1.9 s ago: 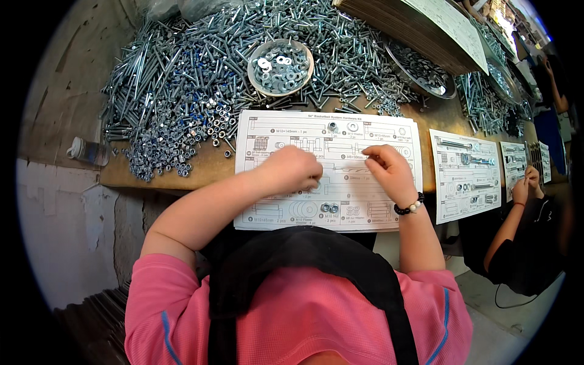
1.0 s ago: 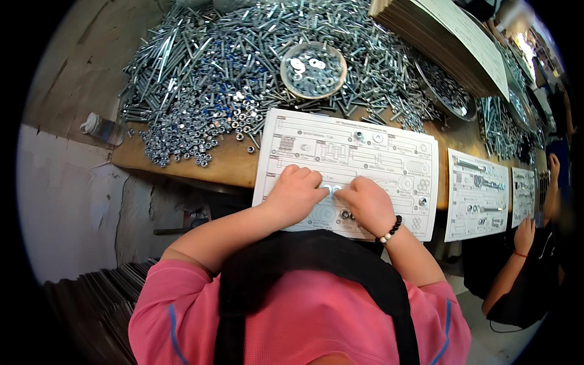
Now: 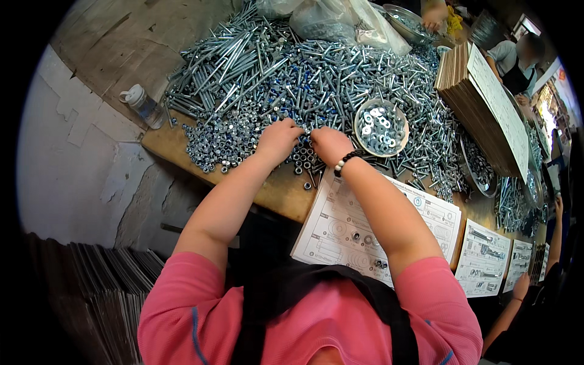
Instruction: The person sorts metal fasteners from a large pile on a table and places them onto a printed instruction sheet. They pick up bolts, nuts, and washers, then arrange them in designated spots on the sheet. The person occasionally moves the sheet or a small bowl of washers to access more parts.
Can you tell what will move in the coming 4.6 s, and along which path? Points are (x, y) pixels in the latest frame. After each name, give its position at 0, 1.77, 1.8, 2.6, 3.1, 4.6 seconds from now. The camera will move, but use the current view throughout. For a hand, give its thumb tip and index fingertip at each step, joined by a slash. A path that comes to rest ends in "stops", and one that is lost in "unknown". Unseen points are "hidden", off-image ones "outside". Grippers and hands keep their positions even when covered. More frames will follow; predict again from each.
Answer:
left hand: (295, 142)/(299, 133) (369, 204)/(374, 197) (369, 205)/(373, 197) (376, 211)/(383, 198) (332, 153)/(327, 136) (353, 149)/(352, 142)
right hand: (319, 141)/(317, 139) (382, 213)/(386, 208) (384, 212)/(388, 207) (386, 214)/(385, 213) (399, 217)/(398, 212) (386, 153)/(379, 136)

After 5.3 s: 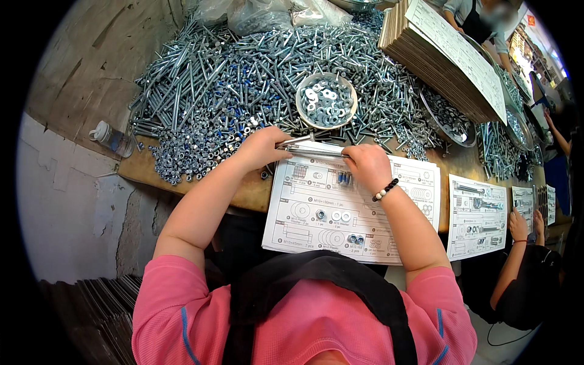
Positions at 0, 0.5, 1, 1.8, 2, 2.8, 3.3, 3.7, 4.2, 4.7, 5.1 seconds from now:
long steel bolt: (315, 152) (325, 157) stops
long hex-head bolt: (296, 141) (298, 143) (307, 110) (383, 225) stops
pair of medium bolts: hidden hidden hidden hidden hidden hidden hidden hidden hidden (370, 178) (378, 187)
pair of medium bolts: hidden hidden hidden hidden hidden hidden hidden hidden (320, 68) (400, 183) (401, 182)
left hand: (289, 154)/(292, 145) (290, 155)/(291, 145) (316, 135)/(322, 135) (349, 227)/(353, 217) (345, 225)/(349, 217) (303, 146)/(304, 136) (275, 92)/(282, 84) (276, 92)/(279, 91) (262, 92)/(261, 94) (359, 178)/(358, 175) (370, 182)/(369, 176)
right hand: (347, 159)/(346, 155) (363, 159)/(358, 159) (357, 167)/(355, 147) (415, 228)/(416, 223) (419, 227)/(420, 224) (387, 168)/(387, 163) (302, 79)/(301, 76) (301, 79)/(302, 79) (321, 75)/(323, 70) (398, 187)/(400, 182) (407, 186)/(408, 181)

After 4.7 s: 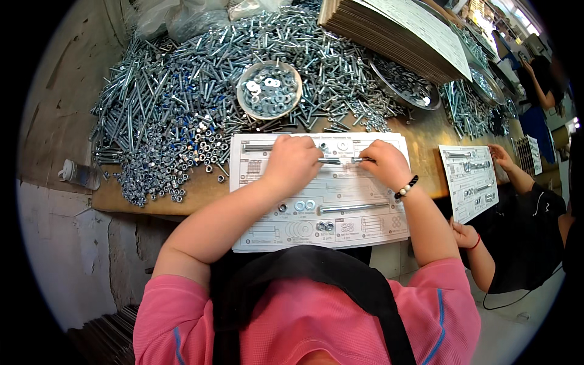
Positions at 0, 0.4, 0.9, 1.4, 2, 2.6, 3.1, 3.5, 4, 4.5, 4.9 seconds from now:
pair of medium bolts: (327, 161) (337, 169) (339, 169) (341, 164) (339, 167) (337, 168) stops
bunch of short bolts: hidden hidden hidden hidden hidden hidden hidden hidden hidden (351, 92) (392, 139)
left hand: (316, 163)/(315, 160) (329, 165)/(327, 159) (342, 157)/(336, 150) (336, 167)/(333, 159) (327, 170)/(325, 165) (324, 172)/(325, 167) (327, 173)/(328, 167) (323, 168)/(326, 154) (320, 94)/(327, 89) (322, 89)/(321, 91) (341, 96)/(332, 90)
right hand: (362, 164)/(363, 158) (372, 161)/(372, 156) (367, 163)/(368, 159) (364, 170)/(365, 166) (367, 162)/(369, 158) (367, 170)/(363, 162) (363, 172)/(360, 163) (369, 149)/(368, 138) (344, 95)/(346, 91) (353, 95)/(354, 92) (392, 146)/(390, 143)

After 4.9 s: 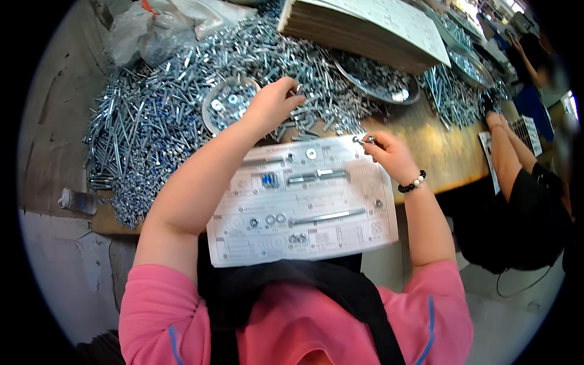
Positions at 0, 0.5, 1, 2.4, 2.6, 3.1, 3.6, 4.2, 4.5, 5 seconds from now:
bunch of short bolts: (365, 141) (387, 213) (357, 231) (350, 228) (352, 230) (349, 235) stops
left hand: (303, 103)/(295, 97) (354, 237)/(352, 228) (338, 237)/(339, 225) (343, 244)/(348, 225) (345, 244)/(348, 225) (343, 235)/(346, 214) (325, 133)/(330, 126) (331, 127)/(331, 127) (331, 129)/(332, 127) (328, 134)/(333, 131)
right hand: (365, 148)/(364, 144) (386, 220)/(388, 213) (373, 237)/(375, 230) (366, 235)/(364, 225) (390, 235)/(371, 214) (415, 203)/(404, 187) (369, 128)/(367, 125) (360, 124)/(360, 122) (361, 126)/(359, 122) (370, 133)/(371, 128)

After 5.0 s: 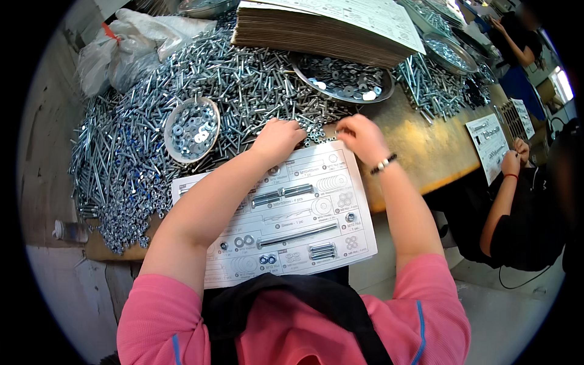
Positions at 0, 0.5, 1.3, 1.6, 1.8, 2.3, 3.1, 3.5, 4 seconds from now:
bunch of small nuts: hidden (357, 223) (349, 238) (351, 238) (351, 237) (350, 239) (350, 240) stops
left hand: (297, 144)/(302, 140) (301, 142)/(302, 137) (342, 230)/(348, 225) (337, 232)/(341, 227) (339, 234)/(342, 229) (335, 235)/(337, 229) (342, 248)/(344, 237) (342, 248)/(343, 237) (218, 227)/(219, 220)
right hand: (340, 139)/(342, 133) (358, 229)/(359, 223) (357, 247)/(359, 242) (364, 238)/(365, 234) (367, 237)/(365, 233) (354, 227)/(352, 225) (357, 246)/(356, 234) (357, 246)/(357, 233) (358, 196)/(354, 183)

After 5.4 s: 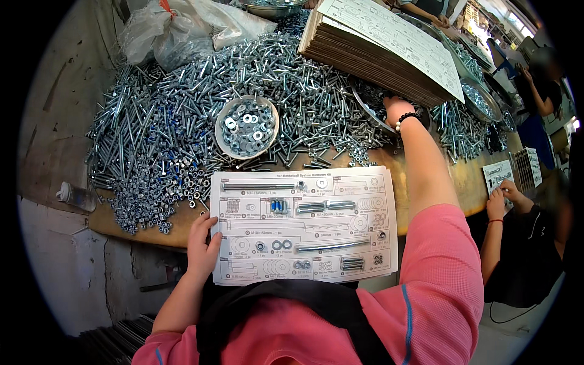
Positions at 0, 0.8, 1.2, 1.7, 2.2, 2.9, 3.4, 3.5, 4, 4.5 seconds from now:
stack of large washers: hidden (394, 103) (414, 102) (405, 113) (308, 188) (297, 200) (325, 226) (330, 228) (345, 231) (333, 264)
small stack of large washers: hidden hidden hidden hidden hidden hidden hidden hidden (340, 207) (364, 199)
left hand: (218, 237)/(214, 221) (208, 233)/(206, 219) (207, 223)/(206, 209) (215, 206)/(216, 189) (303, 206)/(304, 178) (296, 208)/(302, 182) (311, 233)/(329, 219) (315, 235)/(333, 222) (337, 218)/(347, 197) (358, 199)/(365, 190)
right hand: (390, 117)/(389, 104) (396, 107)/(398, 101) (426, 96)/(416, 96) (410, 101)/(407, 99) (330, 165)/(301, 160) (319, 197)/(303, 177) (318, 235)/(312, 209) (322, 240)/(316, 211) (339, 242)/(330, 218) (328, 274)/(319, 254)

